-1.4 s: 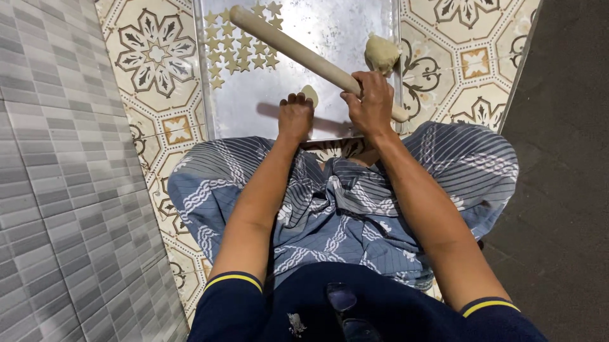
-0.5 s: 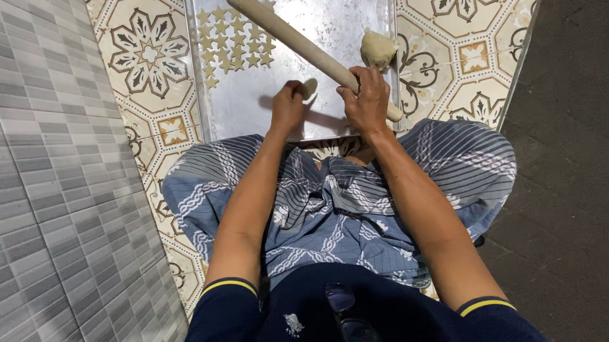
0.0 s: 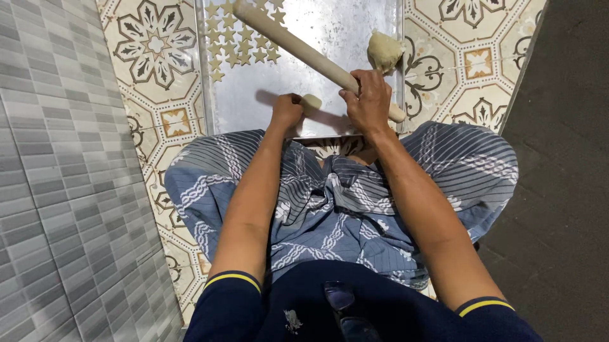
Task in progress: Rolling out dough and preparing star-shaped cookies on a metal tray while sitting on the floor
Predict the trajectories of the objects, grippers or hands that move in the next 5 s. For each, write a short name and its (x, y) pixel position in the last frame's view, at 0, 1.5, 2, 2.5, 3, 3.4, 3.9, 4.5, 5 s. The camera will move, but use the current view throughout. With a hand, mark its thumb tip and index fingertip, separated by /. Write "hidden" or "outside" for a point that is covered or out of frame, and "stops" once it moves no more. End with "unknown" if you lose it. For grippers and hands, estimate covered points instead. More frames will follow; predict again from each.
wooden rolling pin: (320, 63) (303, 93) (304, 92) (305, 99) (304, 94) (304, 88) (304, 85) (320, 81) (331, 84)
left hand: (301, 109)/(301, 100) (282, 78)/(266, 65) (282, 78)/(267, 64) (288, 90)/(275, 86) (305, 105)/(275, 70) (304, 106)/(277, 62) (298, 92)/(283, 76) (285, 93)/(271, 80) (309, 132)/(297, 118)
right hand: (339, 92)/(352, 73) (322, 65)/(325, 55) (325, 63)/(327, 52) (326, 81)/(328, 70) (329, 70)/(328, 62) (326, 52)/(329, 41) (338, 41)/(339, 34) (347, 84)/(342, 73) (353, 88)/(350, 75)

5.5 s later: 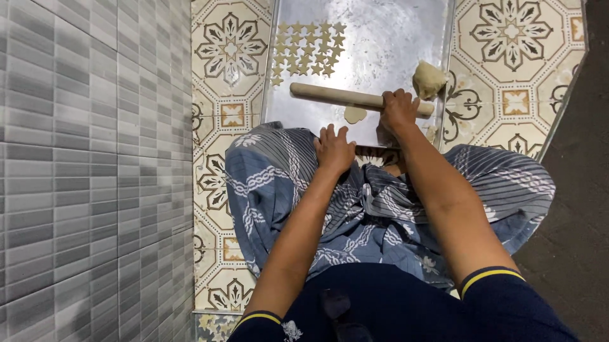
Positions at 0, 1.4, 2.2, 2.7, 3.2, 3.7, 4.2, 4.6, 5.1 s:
metal star cookie cutter: hidden hidden (371, 132) (359, 129) stops
right hand: (387, 111)/(385, 96) (388, 137)/(385, 137) (375, 132)/(375, 125) (368, 126)/(368, 118) (360, 133)/(361, 123) stops

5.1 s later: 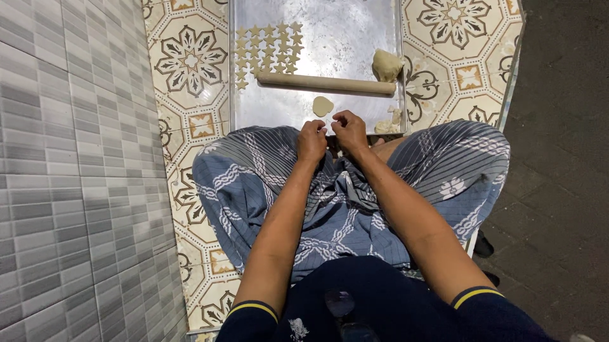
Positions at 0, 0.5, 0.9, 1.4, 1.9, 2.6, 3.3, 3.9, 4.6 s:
metal star cookie cutter: (328, 125) (328, 124) (328, 122) (301, 115) (284, 133) (290, 135) (307, 129) (321, 113) (320, 110)
left hand: (325, 130)/(324, 125) (325, 130)/(323, 126) (327, 127)/(325, 123) (297, 116)/(296, 114) (281, 135)/(278, 133) (287, 139)/(285, 136) (305, 130)/(303, 124) (318, 114)/(317, 109) (317, 108)/(318, 105)
right hand: (335, 125)/(333, 118) (335, 124)/(333, 118) (334, 124)/(332, 118) (315, 139)/(317, 136) (297, 167)/(311, 157) (304, 219)/(320, 212) (321, 151)/(324, 135) (335, 142)/(328, 131) (339, 100)/(333, 86)

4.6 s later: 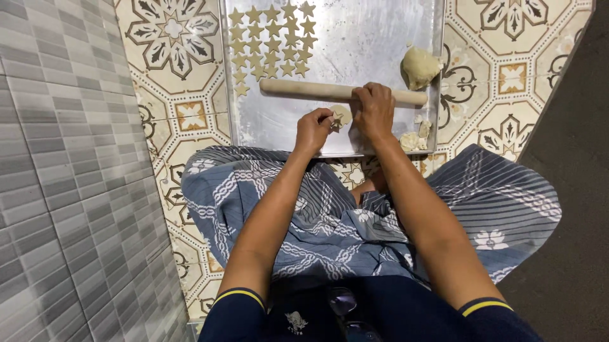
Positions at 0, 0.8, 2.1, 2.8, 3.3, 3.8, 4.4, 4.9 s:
wooden rolling pin: (344, 92) (345, 92) (345, 92) (345, 92) (345, 92) (339, 95) (335, 99) (332, 99)
left hand: (333, 120)/(334, 115) (331, 124)/(331, 116) (333, 124)/(332, 122) (331, 124)/(330, 122) (322, 123)/(323, 116) (318, 119)/(318, 115) (314, 119)/(314, 115) (313, 110)/(310, 110)
right hand: (359, 109)/(354, 93) (345, 126)/(346, 121) (346, 123)/(349, 121) (345, 123)/(347, 121) (352, 117)/(354, 106) (361, 101)/(359, 89) (349, 98)/(348, 86) (337, 89)/(337, 77)

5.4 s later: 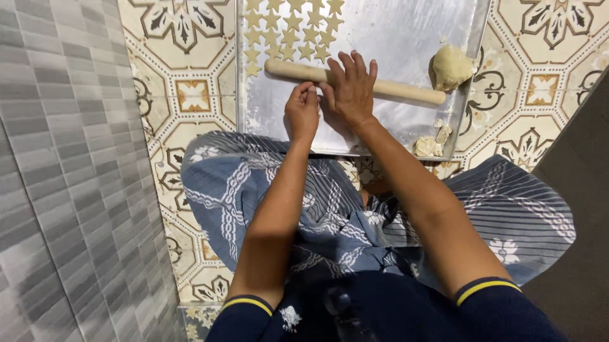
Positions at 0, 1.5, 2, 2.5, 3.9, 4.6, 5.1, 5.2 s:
small flat piece of dough: hidden (352, 106) (354, 108) (358, 117) (363, 141) stops
metal star cookie cutter: hidden (355, 107) (355, 108) (359, 118) (357, 144) (358, 147) (361, 146) (363, 144)
left hand: (312, 91)/(314, 86) (317, 92)/(319, 88) (316, 96)/(319, 93) (316, 97)/(319, 94) (357, 130)/(356, 121) (353, 129)/(349, 117) (364, 144)/(358, 127) (364, 144)/(359, 130)
right hand: (322, 84)/(331, 59) (355, 116)/(359, 101) (356, 112)/(356, 105) (355, 122)/(357, 117) (357, 146)/(363, 132) (363, 151)/(372, 133) (371, 143)/(373, 138) (371, 143)/(373, 137)

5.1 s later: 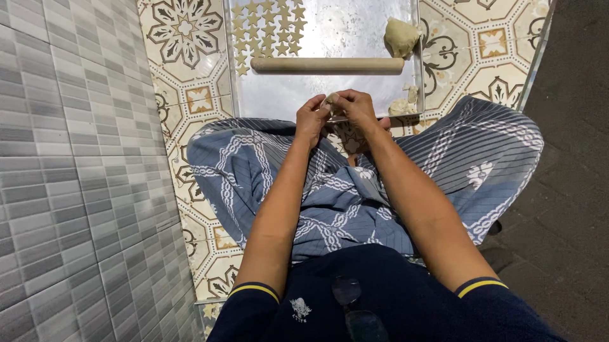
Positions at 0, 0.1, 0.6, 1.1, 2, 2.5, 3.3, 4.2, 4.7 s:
small flat piece of dough: (330, 103) (328, 103) (325, 100) (327, 101) (327, 101) (322, 103) (318, 96) stops
metal star cookie cutter: (327, 106) (328, 105) (327, 102) (329, 105) (329, 102) (324, 107) (342, 93) (331, 104) (333, 102)
left hand: (329, 105)/(323, 94) (329, 106)/(324, 96) (324, 101)/(320, 98) (327, 101)/(323, 97) (324, 100)/(321, 97) (320, 104)/(317, 100) (310, 95)/(308, 92) (324, 99)/(324, 97) (327, 100)/(326, 97)
right hand: (332, 97)/(334, 95) (332, 97)/(335, 95) (331, 96)/(336, 90) (330, 104)/(332, 96) (332, 101)/(335, 94) (323, 109)/(324, 101) (346, 88)/(347, 84) (333, 107)/(329, 96) (333, 107)/(329, 95)

